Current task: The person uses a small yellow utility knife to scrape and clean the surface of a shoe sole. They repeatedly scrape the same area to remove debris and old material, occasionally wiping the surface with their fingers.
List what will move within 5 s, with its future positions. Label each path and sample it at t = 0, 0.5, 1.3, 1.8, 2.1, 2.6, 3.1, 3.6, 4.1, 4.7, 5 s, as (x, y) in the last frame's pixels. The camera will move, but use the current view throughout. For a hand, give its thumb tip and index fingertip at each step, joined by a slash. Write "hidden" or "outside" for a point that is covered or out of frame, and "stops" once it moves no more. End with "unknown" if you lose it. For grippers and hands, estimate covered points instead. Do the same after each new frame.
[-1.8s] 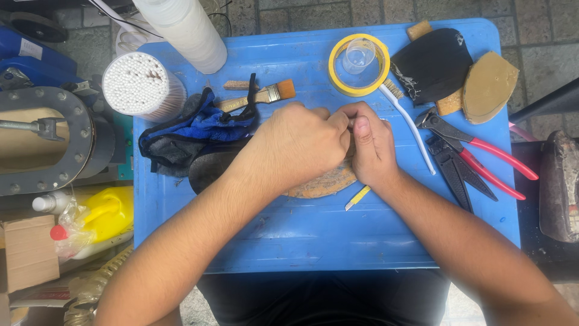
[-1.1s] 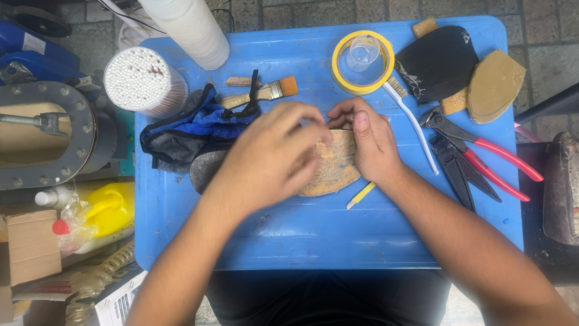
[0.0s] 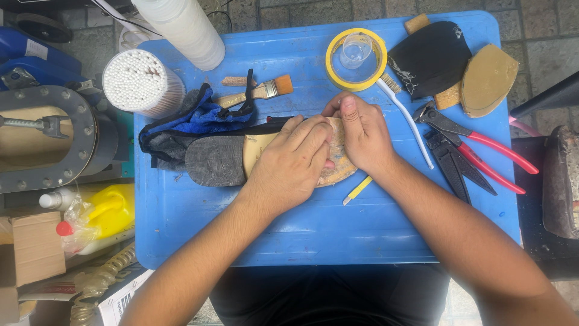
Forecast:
left hand: (334, 169)/(325, 146) (326, 182)/(327, 156) (321, 131)/(308, 123) (323, 167)/(315, 154) (318, 162)/(312, 145) (307, 153)/(302, 145) (321, 155)/(308, 154) (292, 141)/(287, 142) (312, 160)/(313, 157) (325, 137)/(321, 129) (324, 118)/(315, 119)
right hand: (346, 97)/(327, 116) (340, 98)/(327, 118) (335, 104)/(327, 123) (330, 102)/(326, 123) (329, 102)/(326, 124) (329, 103)/(328, 118) (328, 104)/(330, 124) (330, 105)/(329, 124) (328, 106)/(328, 122) (332, 106)/(332, 121) (351, 173)/(342, 167)

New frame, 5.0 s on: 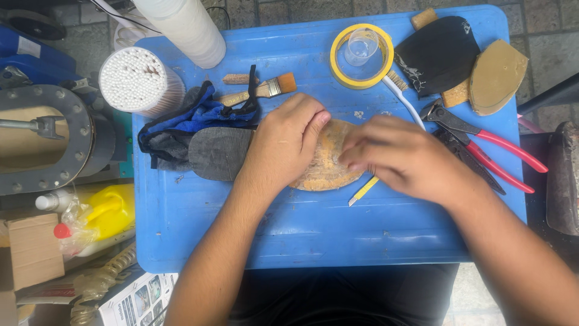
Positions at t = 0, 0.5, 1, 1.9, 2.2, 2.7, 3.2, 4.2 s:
small yellow utility knife: (364, 190) (364, 190) (364, 190) (366, 185) (355, 170) (362, 178) (371, 169) (356, 163)
left hand: (328, 113)/(319, 115) (330, 115)/(320, 114) (329, 123)/(319, 114) (328, 126)/(319, 120) stops
right hand: (356, 169)/(347, 163) (344, 168)/(332, 166) (348, 164)/(348, 156) (370, 190)/(371, 182) (366, 178)/(360, 170) (366, 178)/(352, 166) (371, 174)/(369, 167) (355, 170)/(365, 164)

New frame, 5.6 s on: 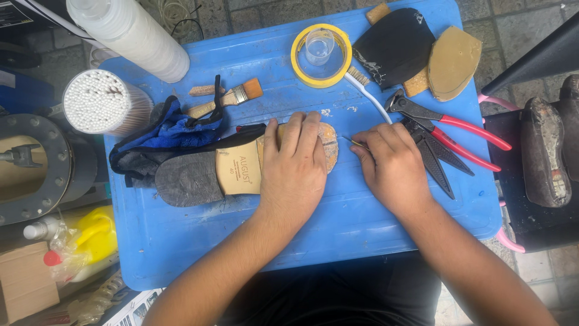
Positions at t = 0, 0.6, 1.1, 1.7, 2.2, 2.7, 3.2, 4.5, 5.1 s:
small yellow utility knife: (356, 143) hidden hidden hidden hidden hidden (345, 145) hidden hidden
left hand: (321, 153)/(313, 133) (322, 149)/(319, 138) (317, 146)/(316, 139) (318, 156)/(321, 143) (313, 148)/(317, 142) (317, 149)/(318, 144) (318, 154)/(326, 143) (316, 143)/(314, 130) (308, 137)/(302, 127)
right hand: (354, 148)/(357, 140) (327, 159)/(328, 140) (339, 152)/(328, 143) (335, 146)/(338, 143) (331, 161)/(325, 147) (339, 149)/(326, 140) (357, 148)/(351, 143) (329, 156)/(348, 143) (331, 150)/(341, 145)

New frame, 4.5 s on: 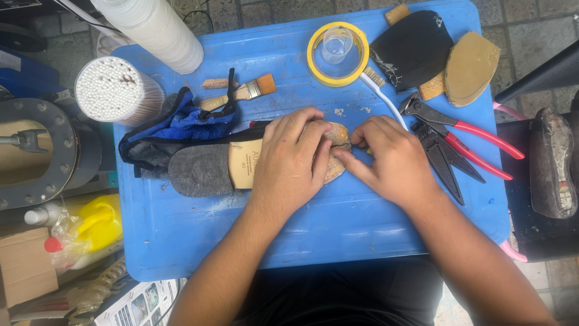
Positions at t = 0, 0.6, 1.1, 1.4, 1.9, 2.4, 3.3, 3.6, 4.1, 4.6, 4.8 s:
left hand: (328, 142)/(327, 128) (321, 135)/(315, 125) (319, 134)/(315, 125) (338, 157)/(345, 138) (365, 134)/(362, 126) (359, 128)/(355, 124) (369, 110)/(355, 103) (360, 100)/(347, 98) (358, 101)/(342, 100) (342, 87)/(327, 51) (341, 89)/(320, 49)
right hand: (340, 155)/(360, 143) (341, 149)/(351, 145) (352, 150)/(360, 145) (380, 136)/(383, 132) (376, 135)/(374, 127) (369, 142)/(372, 130) (351, 144)/(358, 141) (357, 154)/(365, 148) (337, 149)/(353, 142) (346, 144)/(354, 141) (350, 140)/(358, 138)

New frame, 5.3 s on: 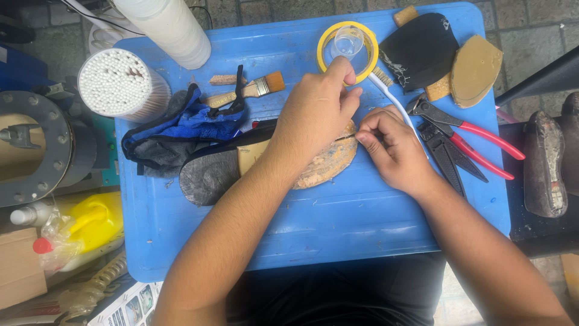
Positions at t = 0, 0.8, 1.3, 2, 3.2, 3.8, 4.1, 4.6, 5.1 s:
black shoe with worn tan sole: (268, 160) (259, 160) (252, 161) (255, 160) (258, 156) (254, 154) (258, 156) (260, 159) (259, 160)
left hand: (361, 91)/(349, 79) (356, 91)/(342, 85) (314, 111)/(303, 106) (323, 106)/(306, 106) (318, 105)/(308, 98) (299, 91)/(300, 85) (299, 129)/(313, 121) (316, 125)/(315, 119) (311, 128)/(313, 115)
right hand: (357, 137)/(363, 135) (343, 144)/(352, 135) (331, 113)/(336, 114) (340, 114)/(340, 124) (336, 113)/(335, 110) (329, 125)/(337, 102) (319, 150)/(317, 103) (322, 149)/(325, 102) (323, 148)/(324, 107)

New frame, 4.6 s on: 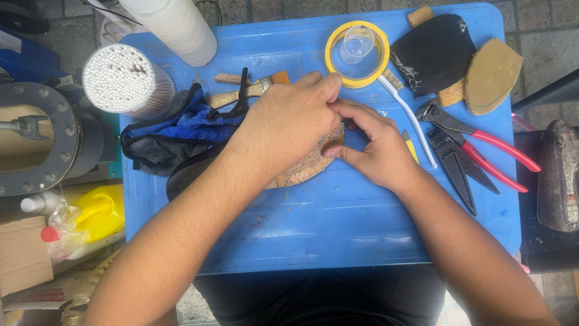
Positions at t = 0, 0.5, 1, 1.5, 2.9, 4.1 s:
left hand: (319, 130)/(319, 124) (315, 133)/(317, 120) (307, 133)/(311, 124) (330, 155)/(315, 135) (297, 162)/(296, 154) (300, 130)/(290, 122)
right hand: (325, 155)/(330, 106) (327, 154)/(329, 112) (328, 156)/(327, 108) (330, 157)/(328, 112) (324, 165)/(317, 115) (335, 147)/(328, 104)

